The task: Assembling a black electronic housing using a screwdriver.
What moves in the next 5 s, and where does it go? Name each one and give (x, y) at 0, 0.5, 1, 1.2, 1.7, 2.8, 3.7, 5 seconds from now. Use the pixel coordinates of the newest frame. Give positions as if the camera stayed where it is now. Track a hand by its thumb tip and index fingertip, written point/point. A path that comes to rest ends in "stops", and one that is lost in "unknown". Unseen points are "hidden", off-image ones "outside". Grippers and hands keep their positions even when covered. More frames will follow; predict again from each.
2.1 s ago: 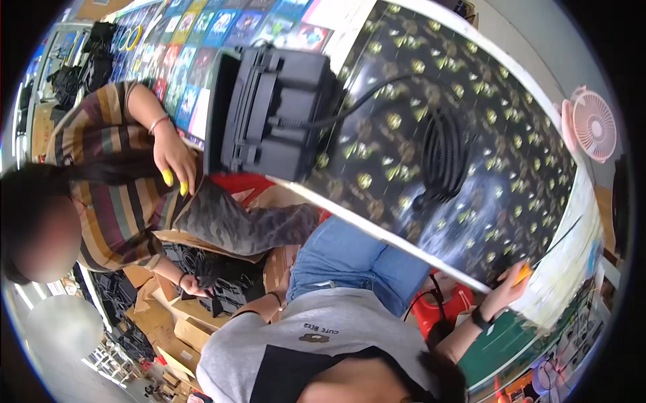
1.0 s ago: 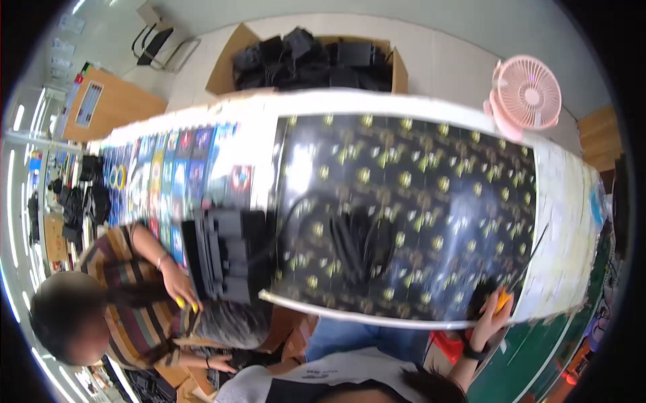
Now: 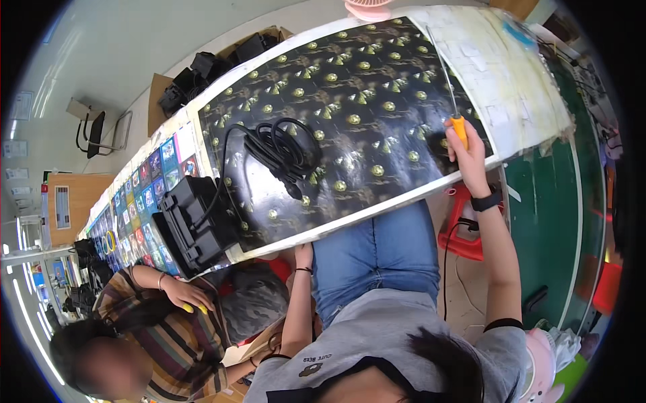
long screwdriver with orange handle: (456, 111) (458, 103) (456, 103) (456, 100) (453, 102) (455, 101) (450, 101) (438, 107)
left hand: (307, 235)/(304, 233) (318, 240)/(315, 229) (326, 243)/(322, 234) (331, 241)/(327, 231) (335, 241)/(332, 231) (340, 243)/(337, 233) (343, 243)/(341, 234) (379, 220)/(387, 215)
right hand: (449, 128)/(445, 123) (452, 117)/(445, 112) (448, 116)/(442, 109) (448, 115)/(443, 108) (447, 116)/(443, 108) (449, 115)/(445, 107) (445, 116)/(443, 108) (431, 127)/(430, 115)

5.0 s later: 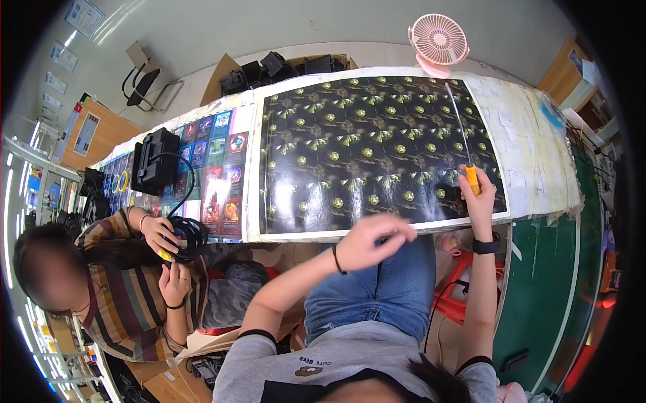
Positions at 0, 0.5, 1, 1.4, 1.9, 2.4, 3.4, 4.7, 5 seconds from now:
long screwdriver with orange handle: (469, 159) (382, 95) (381, 106) (379, 110) (373, 113) (386, 106) (389, 101) stops
left hand: (401, 235)/(409, 233) (380, 109)/(384, 103) (379, 113)/(383, 114) (383, 118)/(382, 117) (383, 120)/(382, 112) (390, 122)/(381, 106) (380, 114)/(385, 107) (375, 108)/(390, 106) (376, 109)/(390, 107)
right hand: (460, 174)/(462, 165) (385, 115)/(388, 101) (380, 122)/(382, 112) (380, 124)/(382, 113) (379, 130)/(380, 117) (384, 118)/(389, 111) (384, 113)/(391, 109) stops

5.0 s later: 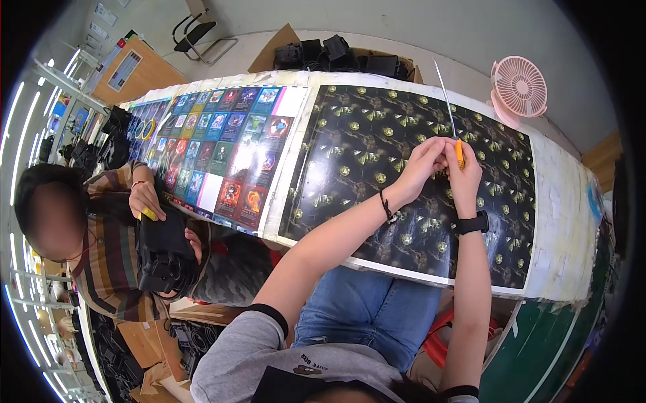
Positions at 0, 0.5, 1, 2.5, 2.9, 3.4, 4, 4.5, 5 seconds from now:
left hand: (440, 140)/(454, 143) (442, 141)/(455, 144) (443, 140)/(455, 142) (440, 143)/(450, 147) (446, 147)/(457, 146) (446, 146)/(457, 143) (447, 153)/(457, 147) (446, 152)/(457, 151) (448, 160)/(453, 152)
right hand: (448, 145)/(452, 143) (449, 145)/(454, 143) (449, 145)/(454, 144) (447, 147)/(454, 141) (453, 148)/(452, 142) (451, 145)/(447, 145) (449, 149)/(446, 145) (449, 150)/(441, 147) (420, 163)/(444, 141)

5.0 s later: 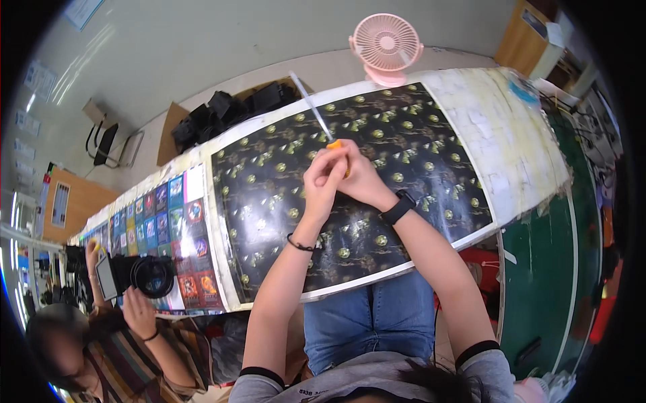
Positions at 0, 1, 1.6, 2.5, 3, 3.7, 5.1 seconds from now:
long screwdriver with orange handle: (332, 140) (317, 153) (344, 140) (310, 158) (332, 157) (339, 161) (320, 161)
left hand: (341, 162)/(345, 150) (312, 157)/(329, 187) (335, 152)/(339, 138) (321, 149)/(325, 148) (347, 155)/(346, 160) (356, 161)/(353, 165) (325, 157)/(328, 152)
right hand: (320, 179)/(335, 144) (323, 182)/(326, 152) (339, 159)/(342, 145) (344, 152)/(351, 126) (369, 147)/(367, 112) (373, 144)/(357, 134) (350, 177)/(347, 185)

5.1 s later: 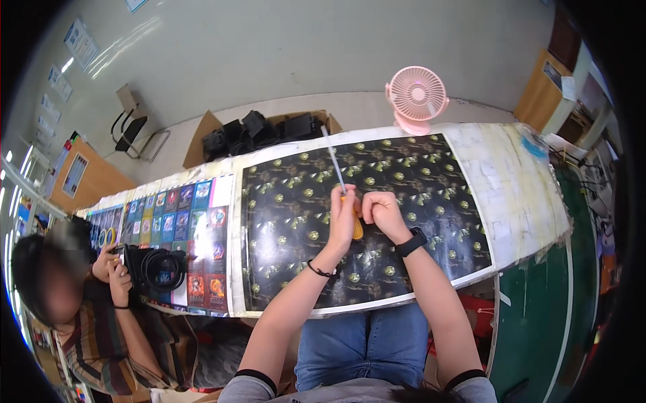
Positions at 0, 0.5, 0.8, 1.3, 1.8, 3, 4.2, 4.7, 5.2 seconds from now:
long screwdriver with orange handle: (345, 192) (350, 190) (351, 192) (348, 188) (352, 187) (348, 191) (353, 191) (352, 187) (361, 181)
left hand: (350, 190)/(353, 186) (355, 192)/(360, 187) (355, 189)/(362, 188) (351, 187)/(360, 187) (352, 188)/(361, 197) (361, 189)/(360, 191) (362, 192)/(360, 194) (360, 191)/(359, 179) (360, 193)/(362, 168)
right hand: (369, 211)/(366, 217) (368, 203)/(361, 210) (369, 204)/(361, 209) (370, 196)/(360, 192) (359, 190)/(354, 185) (367, 189)/(367, 183) (366, 189)/(363, 186) (365, 191)/(361, 175) (358, 204)/(360, 186)

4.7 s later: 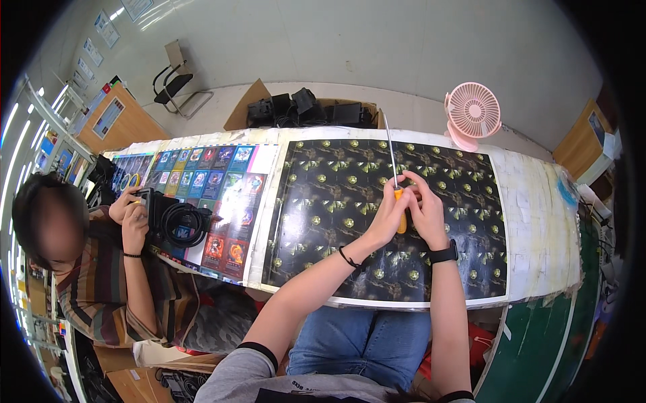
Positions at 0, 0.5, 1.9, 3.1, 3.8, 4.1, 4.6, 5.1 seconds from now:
right hand: (408, 191)/(407, 175) (397, 202)/(403, 185) (400, 201)/(405, 192) (399, 202)/(404, 195) stops

